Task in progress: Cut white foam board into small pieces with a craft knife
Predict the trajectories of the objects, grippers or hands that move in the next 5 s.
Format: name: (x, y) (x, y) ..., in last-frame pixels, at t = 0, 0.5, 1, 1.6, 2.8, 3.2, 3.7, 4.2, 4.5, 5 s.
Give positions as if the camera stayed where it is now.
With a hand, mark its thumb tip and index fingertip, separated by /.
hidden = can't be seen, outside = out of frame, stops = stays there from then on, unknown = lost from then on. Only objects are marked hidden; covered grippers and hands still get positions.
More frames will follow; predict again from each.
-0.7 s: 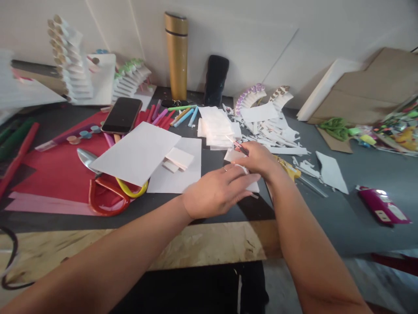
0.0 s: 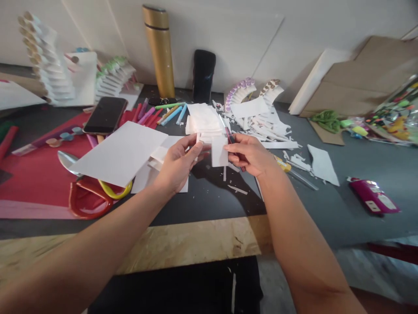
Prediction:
craft knife with red handle: (230, 137) (230, 129) (230, 139) (230, 138) (220, 143) (215, 146) (227, 146) (220, 148) stops
small white foam board piece: (199, 140) (212, 150) (202, 141) (192, 149) (202, 151) (205, 156) (210, 155) (209, 156) (216, 161) (213, 165)
small white foam board piece: (219, 153) (231, 151) (222, 155) (219, 157) (212, 148) (208, 159) (212, 159) (211, 160) (217, 164) (214, 167)
left hand: (206, 142)/(206, 139) (219, 162)/(216, 145) (209, 152)/(205, 137) (213, 152)/(207, 156) (217, 155)/(208, 146) (223, 173)/(209, 146) (204, 161)/(208, 159) (208, 160)/(207, 158) (213, 159)/(209, 160) (216, 171)/(212, 162)
right hand: (224, 149)/(230, 145) (232, 139)/(222, 138) (219, 143)/(224, 150) (229, 135)/(226, 156) (213, 155)/(218, 163) (211, 159)/(217, 163) (217, 159)/(220, 156) (213, 159)/(223, 162) (217, 150)/(228, 158) (213, 154)/(227, 160)

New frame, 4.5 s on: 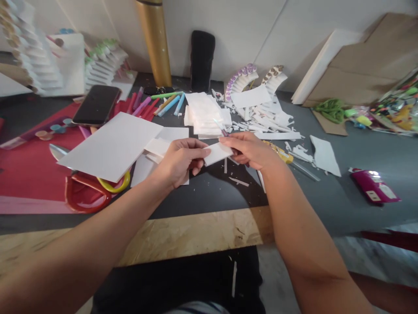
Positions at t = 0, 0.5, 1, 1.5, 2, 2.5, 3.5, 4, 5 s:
craft knife with red handle: (223, 140) (223, 137) (221, 141) (227, 144) (232, 142) (226, 142) (224, 145) (223, 144) (229, 133)
small white foam board piece: (217, 153) (213, 157) (214, 159) (217, 159) (213, 157) (212, 156) (207, 159) (207, 160) (213, 157)
small white foam board piece: (217, 155) (214, 159) (217, 161) (218, 161) (213, 159) (213, 159) (208, 163) (208, 162) (214, 160)
left hand: (214, 151)/(209, 151) (216, 163)/(212, 154) (211, 163)/(211, 158) (213, 163)/(211, 162) (207, 161)/(209, 160) (210, 162)/(209, 164) (193, 154)/(198, 162) (191, 154)/(195, 166) (214, 163)/(211, 159)
right hand: (217, 140)/(229, 149) (213, 146)/(227, 151) (211, 149)/(225, 157) (216, 155)/(232, 159) (225, 149)/(237, 157) (214, 152)/(226, 159) (213, 156)/(224, 159) (212, 157)/(224, 159) (225, 142)/(228, 151)

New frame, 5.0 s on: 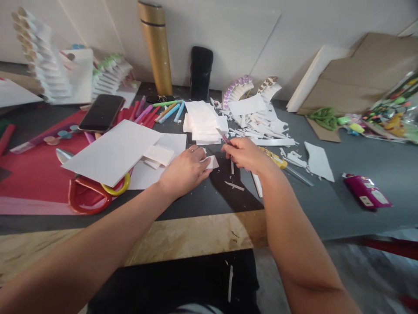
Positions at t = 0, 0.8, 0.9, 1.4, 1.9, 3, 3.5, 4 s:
craft knife with red handle: (225, 140) (219, 164) (218, 163) (217, 163) (218, 166) (219, 170) (221, 175) (230, 162)
right hand: (222, 148)/(225, 156) (224, 168)/(218, 156) (224, 167)/(217, 156) (225, 167)/(218, 161) (226, 174)/(220, 169) (231, 188)/(224, 168) (232, 194)/(225, 173) (234, 176)/(228, 159)

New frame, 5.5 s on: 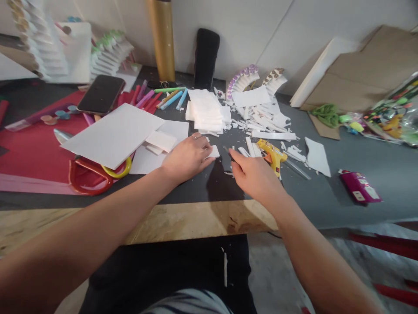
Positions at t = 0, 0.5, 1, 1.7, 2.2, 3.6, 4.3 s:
craft knife with red handle: (228, 152) (223, 146) (219, 152) (222, 160) (227, 155) (231, 155) (231, 130)
small white foam board piece: (213, 152) (214, 152) (212, 152) (213, 152) (213, 152) (213, 135) (212, 131)
left hand: (214, 157)/(209, 154) (214, 156)/(209, 154) (214, 157)/(208, 155) (213, 157)/(208, 156) (214, 157)/(209, 156) (214, 141)/(217, 131) (217, 146)/(216, 116)
right hand: (235, 165)/(229, 151) (229, 154)/(221, 145) (227, 160)/(219, 157) (231, 174)/(224, 160) (233, 166)/(227, 155) (219, 134)/(224, 137) (219, 134)/(228, 139)

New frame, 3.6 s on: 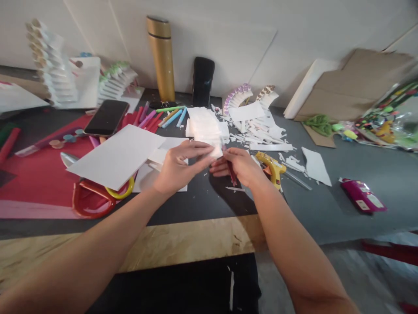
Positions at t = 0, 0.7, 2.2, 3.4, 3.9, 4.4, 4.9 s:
craft knife with red handle: (231, 170) (230, 148) (227, 150) (224, 150) (224, 151) (222, 179) (236, 145)
small white foam board piece: (213, 152) (211, 149) (215, 161) (212, 165) (211, 165) (204, 147) (209, 169)
small white foam board piece: (214, 154) (212, 152) (216, 163) (213, 167) (211, 167) (205, 149) hidden
left hand: (214, 159)/(217, 149) (217, 163)/(215, 135) (211, 157)/(214, 146) (211, 175)/(213, 165) (208, 173)/(212, 164) (206, 158)/(200, 144) (210, 178)/(213, 163)
right hand: (219, 150)/(223, 152) (219, 152)/(227, 155) (219, 158)/(223, 159) (213, 160)/(222, 163) (211, 159)/(221, 163) (209, 167)/(207, 168) (227, 142)/(227, 151)

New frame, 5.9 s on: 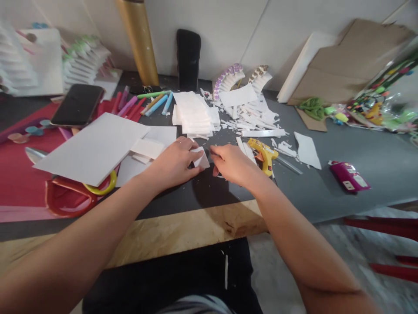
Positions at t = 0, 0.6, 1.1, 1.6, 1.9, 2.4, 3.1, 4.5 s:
craft knife with red handle: (211, 153) (205, 155) (205, 155) (207, 157) (208, 159) (208, 163) (213, 171) (232, 158)
left hand: (200, 166)/(202, 160) (199, 166)/(202, 161) (200, 166)/(201, 162) (202, 165)/(200, 162) (202, 167)/(201, 162) (202, 166)/(200, 162) (202, 167)/(199, 163) (202, 167)/(206, 149)
right hand: (213, 158)/(214, 166) (213, 161)/(208, 167) (211, 162)/(205, 165) (214, 166)/(208, 170) (216, 169)/(209, 171) (219, 177)/(212, 176) (225, 188)/(216, 182) (238, 171)/(230, 177)

